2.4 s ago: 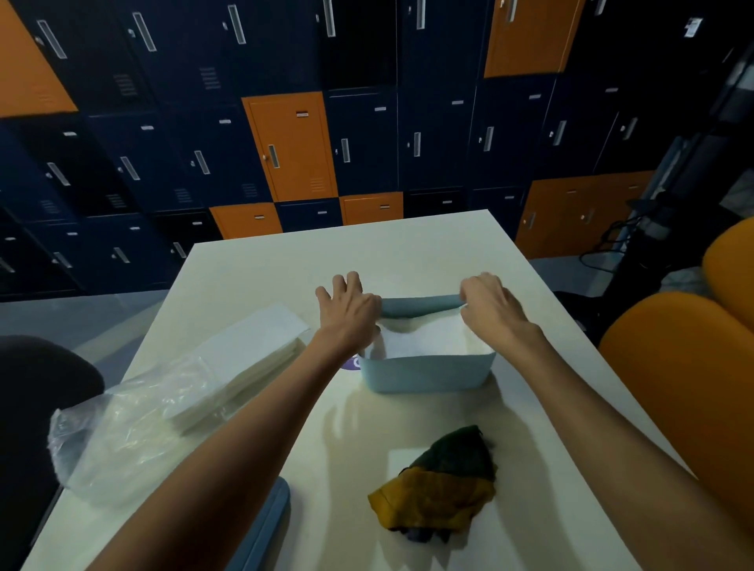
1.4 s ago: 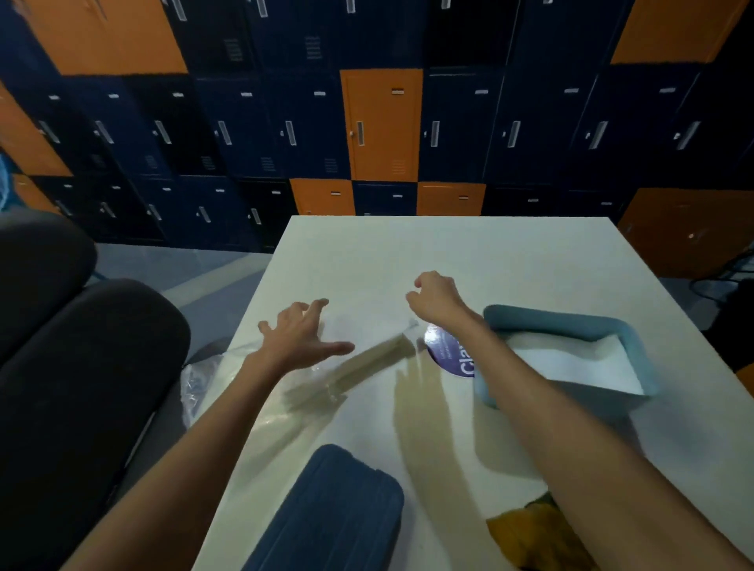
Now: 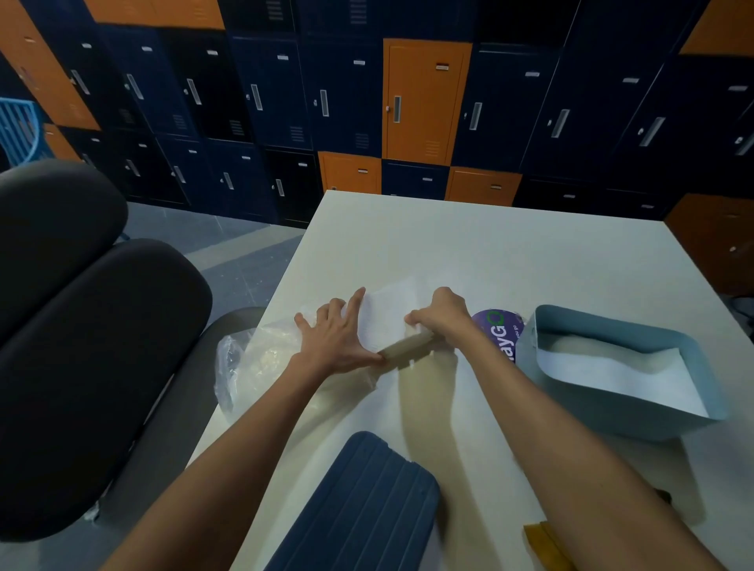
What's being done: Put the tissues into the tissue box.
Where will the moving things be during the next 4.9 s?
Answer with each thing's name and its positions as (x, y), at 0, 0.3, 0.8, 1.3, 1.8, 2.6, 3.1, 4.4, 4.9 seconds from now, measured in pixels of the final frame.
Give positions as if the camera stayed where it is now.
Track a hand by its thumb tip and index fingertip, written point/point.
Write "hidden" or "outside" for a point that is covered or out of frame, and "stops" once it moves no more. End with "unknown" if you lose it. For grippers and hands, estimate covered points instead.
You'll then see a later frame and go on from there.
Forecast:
stack of white tissues: (379, 324) (384, 313) (391, 302) (427, 255) (463, 309) (461, 326) (452, 336) (526, 410) (526, 416)
left hand: (390, 355)/(360, 285) (388, 357)/(360, 287) (388, 355)/(355, 275) (393, 361)/(350, 280) (448, 311)/(451, 295) (455, 320)/(441, 293) (444, 324)/(441, 303) (474, 403)/(477, 368) (448, 402)/(460, 385)
right hand: (409, 318)/(429, 314) (406, 312)/(419, 309) (397, 301)/(406, 295) (435, 256)/(441, 245) (470, 307)/(476, 283) (466, 329)/(476, 307) (467, 326)/(468, 311) (566, 443)/(578, 422) (567, 443)/(580, 418)

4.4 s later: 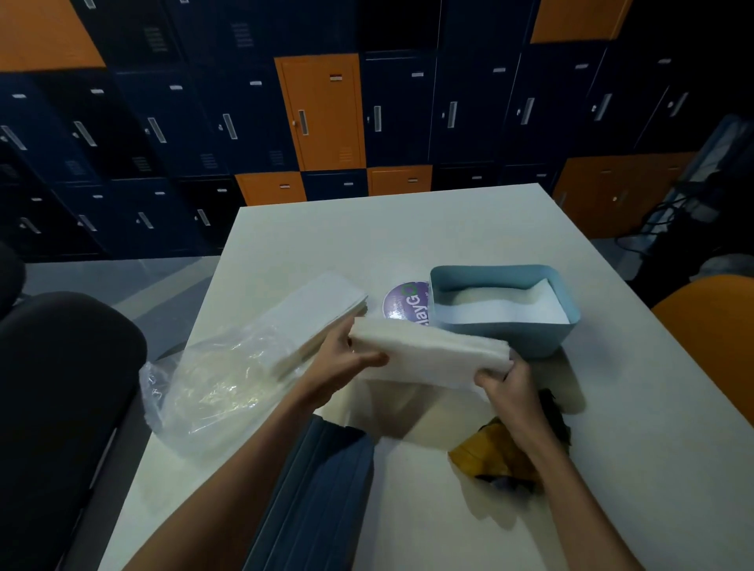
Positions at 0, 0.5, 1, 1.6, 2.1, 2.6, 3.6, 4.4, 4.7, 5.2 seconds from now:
stack of white tissues: (429, 353) (433, 359) (495, 285) (522, 296) (505, 304) (504, 305) (505, 298) stops
stack of white tissues: (300, 320) (300, 320) (300, 320) (300, 320) (300, 320) (300, 320) (300, 320) (316, 305) (316, 283) (310, 269)
left hand: (388, 360)/(386, 330) (370, 366)/(378, 349) (422, 293)/(417, 283) (448, 291)/(439, 277) (438, 302)/(443, 285) (436, 307)/(441, 292) (316, 320)/(289, 288) (330, 334)/(290, 286) (323, 342)/(282, 279) (318, 284)/(278, 240)
right hand: (473, 375)/(474, 354) (474, 375)/(477, 351) (552, 294)/(553, 286) (553, 295)/(569, 290) (550, 293)/(535, 284) (554, 288)/(538, 280) (359, 291)/(361, 273) (340, 300)/(350, 297) (343, 261)/(348, 267) (337, 258)/(331, 245)

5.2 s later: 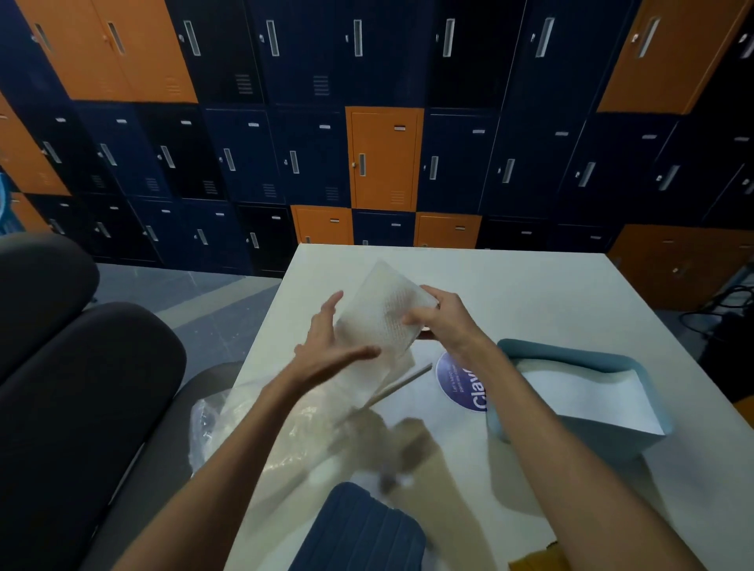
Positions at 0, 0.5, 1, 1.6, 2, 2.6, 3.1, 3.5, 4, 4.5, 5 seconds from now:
stack of white tissues: (377, 330) (391, 348) (407, 379) (414, 383) (444, 383) (426, 367) (433, 386) (397, 370) (451, 434) (477, 452) (481, 452)
left hand: (383, 346)/(344, 291) (387, 339)/(387, 337) (386, 356)/(393, 361) (389, 342)/(394, 366) (398, 351)/(424, 377) (394, 348)/(413, 359) (355, 329)/(420, 347) (391, 352)/(397, 353) (392, 420)/(392, 402) (443, 433)/(434, 392) (431, 406)/(427, 390)
right hand: (403, 320)/(398, 306) (433, 287)/(433, 278) (447, 330)/(397, 354) (432, 331)/(408, 338) (437, 279)/(427, 303) (440, 300)/(446, 286) (428, 325)/(435, 310) (418, 403)/(418, 384) (496, 448)/(500, 424) (518, 483)/(528, 456) (523, 484)/(539, 452)

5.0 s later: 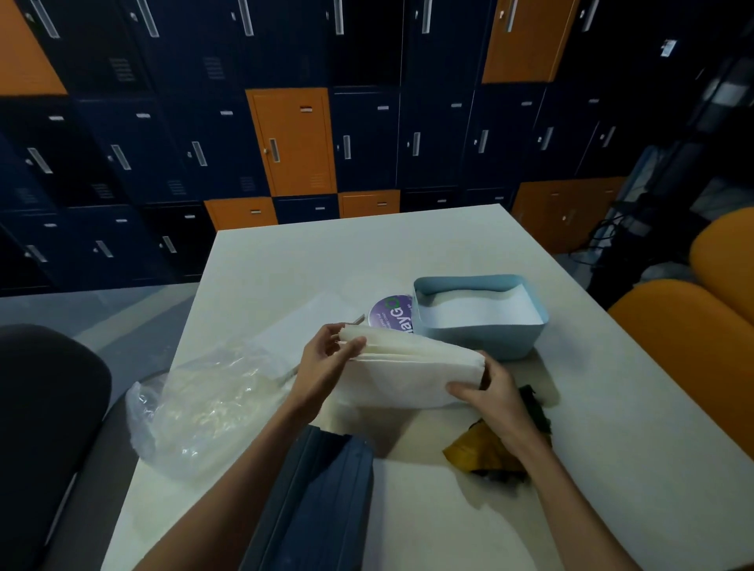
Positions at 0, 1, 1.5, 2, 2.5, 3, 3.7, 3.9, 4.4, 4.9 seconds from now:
stack of white tissues: (410, 369) (431, 356) (490, 298) (487, 301) (477, 307) (478, 305) stops
stack of white tissues: (300, 333) (300, 333) (300, 333) (300, 333) (300, 333) (300, 333) (300, 333) (312, 329) (312, 303) (365, 281)
left hand: (362, 340)/(358, 329) (382, 351)/(377, 342) (446, 299)/(426, 263) (445, 293)/(423, 261) (444, 327)/(425, 292) (455, 312)/(429, 281) (303, 339)/(284, 316) (298, 343)/(285, 325) (324, 310)/(302, 273) (329, 292)/(328, 291)
right hand: (446, 385)/(455, 357) (476, 361)/(482, 342) (528, 286)/(539, 285) (521, 290)/(533, 287) (520, 310)/(504, 293) (518, 298)/(503, 275) (352, 301)/(354, 303) (340, 318)/(353, 310) (338, 288)/(339, 279) (410, 282)/(413, 265)

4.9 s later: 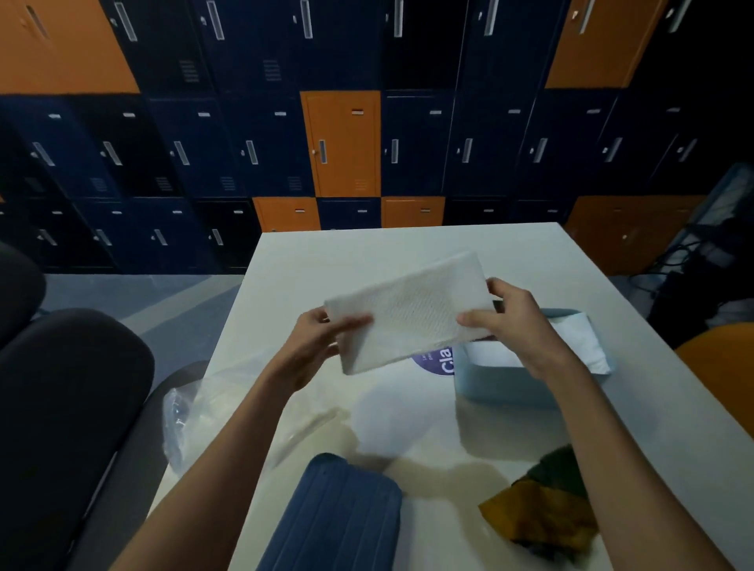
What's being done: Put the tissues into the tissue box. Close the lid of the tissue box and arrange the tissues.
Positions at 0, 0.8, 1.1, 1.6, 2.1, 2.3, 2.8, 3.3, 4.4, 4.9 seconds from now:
dark blue ribbed lid: (336, 518) (336, 518) (336, 518) (336, 518) (336, 518) (336, 518) (336, 518) (336, 518) (397, 426) (495, 304)
stack of white tissues: (410, 313) (462, 410) (459, 411) (531, 337) (539, 339) (537, 339) (521, 344) (540, 347) stops
left hand: (369, 317)/(367, 313) (424, 408)/(420, 389) (406, 422)/(414, 392) (471, 323)/(461, 303) (494, 319)/(470, 285) (473, 324)/(469, 307) (456, 335)/(461, 323) (404, 335)/(391, 323) (380, 390)/(367, 373) (460, 309)/(442, 321)
right hand: (458, 315)/(462, 296) (497, 432)/(508, 403) (505, 436)/(504, 398) (587, 347)/(587, 341) (592, 333)/(610, 320) (599, 330)/(593, 303) (591, 353)/(578, 346) (431, 363)/(422, 359) (445, 396)/(440, 393) (555, 293)/(558, 303)

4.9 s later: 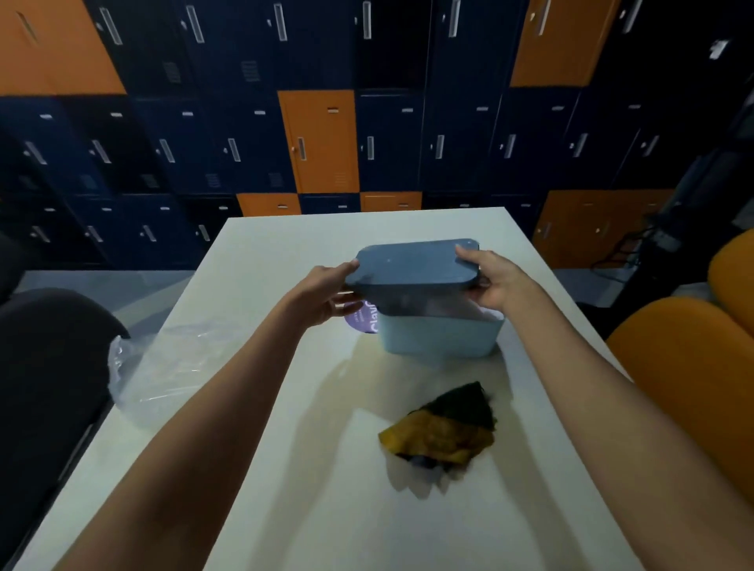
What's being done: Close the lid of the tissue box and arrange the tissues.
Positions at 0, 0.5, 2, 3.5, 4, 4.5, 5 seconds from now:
light blue tissue box: (439, 330) (439, 330) (439, 330) (439, 330) (437, 327) (433, 275) (429, 272)
dark blue ribbed lid: (415, 268) (421, 284) (427, 297) (424, 301) (427, 302) (422, 302) (429, 308)
left hand: (364, 264)/(357, 278) (381, 283)/(369, 292) (503, 315)/(511, 258) (503, 321)/(493, 262) (390, 280)/(378, 289) (394, 296)/(389, 268) (401, 314)/(378, 254)
right hand: (448, 250)/(452, 259) (457, 264)/(461, 268) (513, 309)/(501, 290) (503, 301)/(490, 301) (487, 287)/(477, 306) (483, 298)/(472, 263) (453, 308)/(465, 248)

